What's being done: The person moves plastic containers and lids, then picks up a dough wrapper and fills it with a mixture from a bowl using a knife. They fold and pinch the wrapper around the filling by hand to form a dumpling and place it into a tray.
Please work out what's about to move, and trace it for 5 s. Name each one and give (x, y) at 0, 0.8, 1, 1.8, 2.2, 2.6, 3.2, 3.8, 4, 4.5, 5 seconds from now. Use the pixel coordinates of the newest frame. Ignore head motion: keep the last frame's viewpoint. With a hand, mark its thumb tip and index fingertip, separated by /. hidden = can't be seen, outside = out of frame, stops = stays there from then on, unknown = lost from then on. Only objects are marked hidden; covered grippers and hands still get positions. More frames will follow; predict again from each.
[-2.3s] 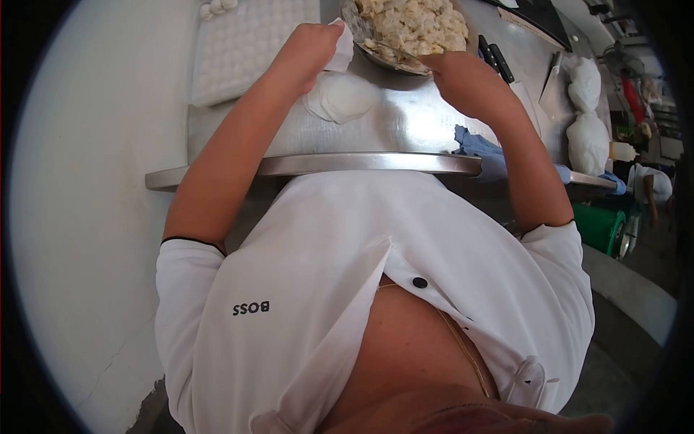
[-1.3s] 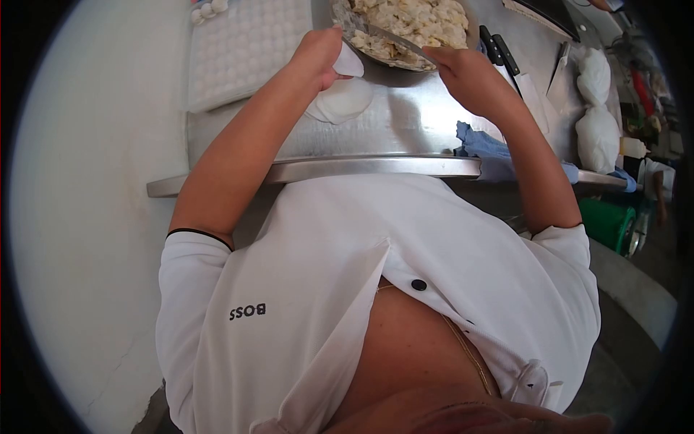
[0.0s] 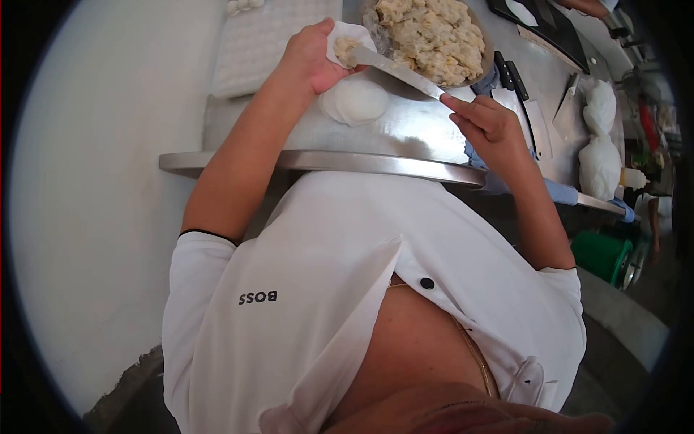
round white dumpling wrapper: (350, 46) (347, 62) (342, 65) (335, 62) (335, 66) (330, 72) (335, 81) (336, 85) (338, 86) (340, 82) (344, 82)
flat metal filling knife: (403, 74) (412, 76) (410, 74) (399, 56) stops
left hand: (332, 19)/(357, 26) (316, 31)/(352, 34) (304, 37)/(345, 34) (304, 44)/(338, 47) (337, 62)/(353, 63) (344, 76)/(346, 68) stops
right hand: (454, 117)/(443, 96) (429, 84)/(430, 76) (375, 96)/(383, 73) (359, 74)/(361, 66) (363, 71)/(366, 73) (360, 74)/(359, 75) (360, 81)/(360, 79) (362, 83)/(360, 80) (362, 87)/(362, 84) (363, 84)/(362, 79) (362, 83)/(362, 78)

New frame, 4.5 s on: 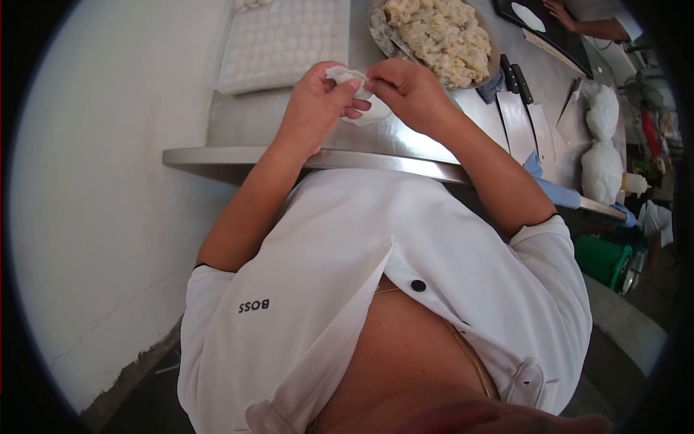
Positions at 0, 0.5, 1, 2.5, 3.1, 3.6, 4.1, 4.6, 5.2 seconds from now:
round white dumpling wrapper: (349, 80) (353, 81) (357, 83) (365, 87) (366, 89) (359, 91) (362, 96) (362, 75) (363, 85)
left hand: (357, 79)/(353, 70) (357, 77)/(356, 69) (359, 78)/(361, 72) (359, 79)/(361, 75) (355, 76)/(358, 74) (340, 70)/(366, 78) (347, 72)/(371, 85) (373, 83)/(355, 55) (344, 67)/(360, 73)
right hand: (372, 83)/(371, 78) (372, 83)/(371, 77) (373, 82)/(373, 78) (375, 81)/(376, 79) (376, 82)/(374, 77) (372, 78)/(366, 82) (365, 82)/(365, 88) (375, 66)/(373, 78) (375, 70)/(370, 78)

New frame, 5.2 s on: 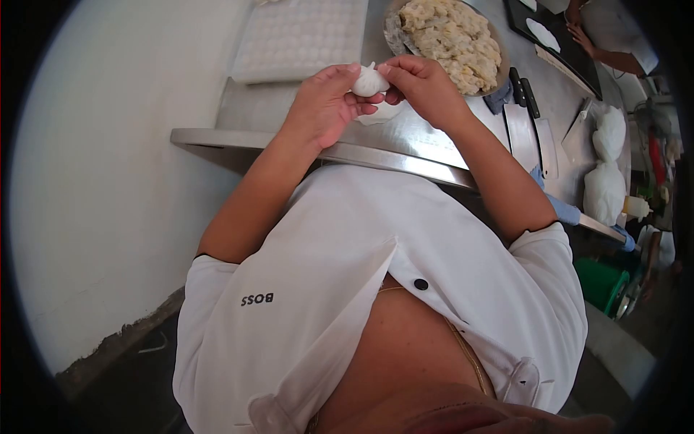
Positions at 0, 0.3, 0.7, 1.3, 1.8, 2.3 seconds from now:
round white dumpling wrapper: (370, 81) (360, 82) (306, 65) (261, 3) (255, 5) (255, 2)
left hand: (353, 62)/(368, 70) (342, 62)/(359, 73) (271, 60)/(284, 61) (247, 76)/(242, 70) (248, 80)/(240, 68) (249, 83)/(241, 70)
right hand: (383, 67)/(378, 76) (374, 75)/(376, 66) (311, 64)/(312, 49) (255, 3)/(264, 3) (252, 7)/(261, 6) (254, 4)/outside

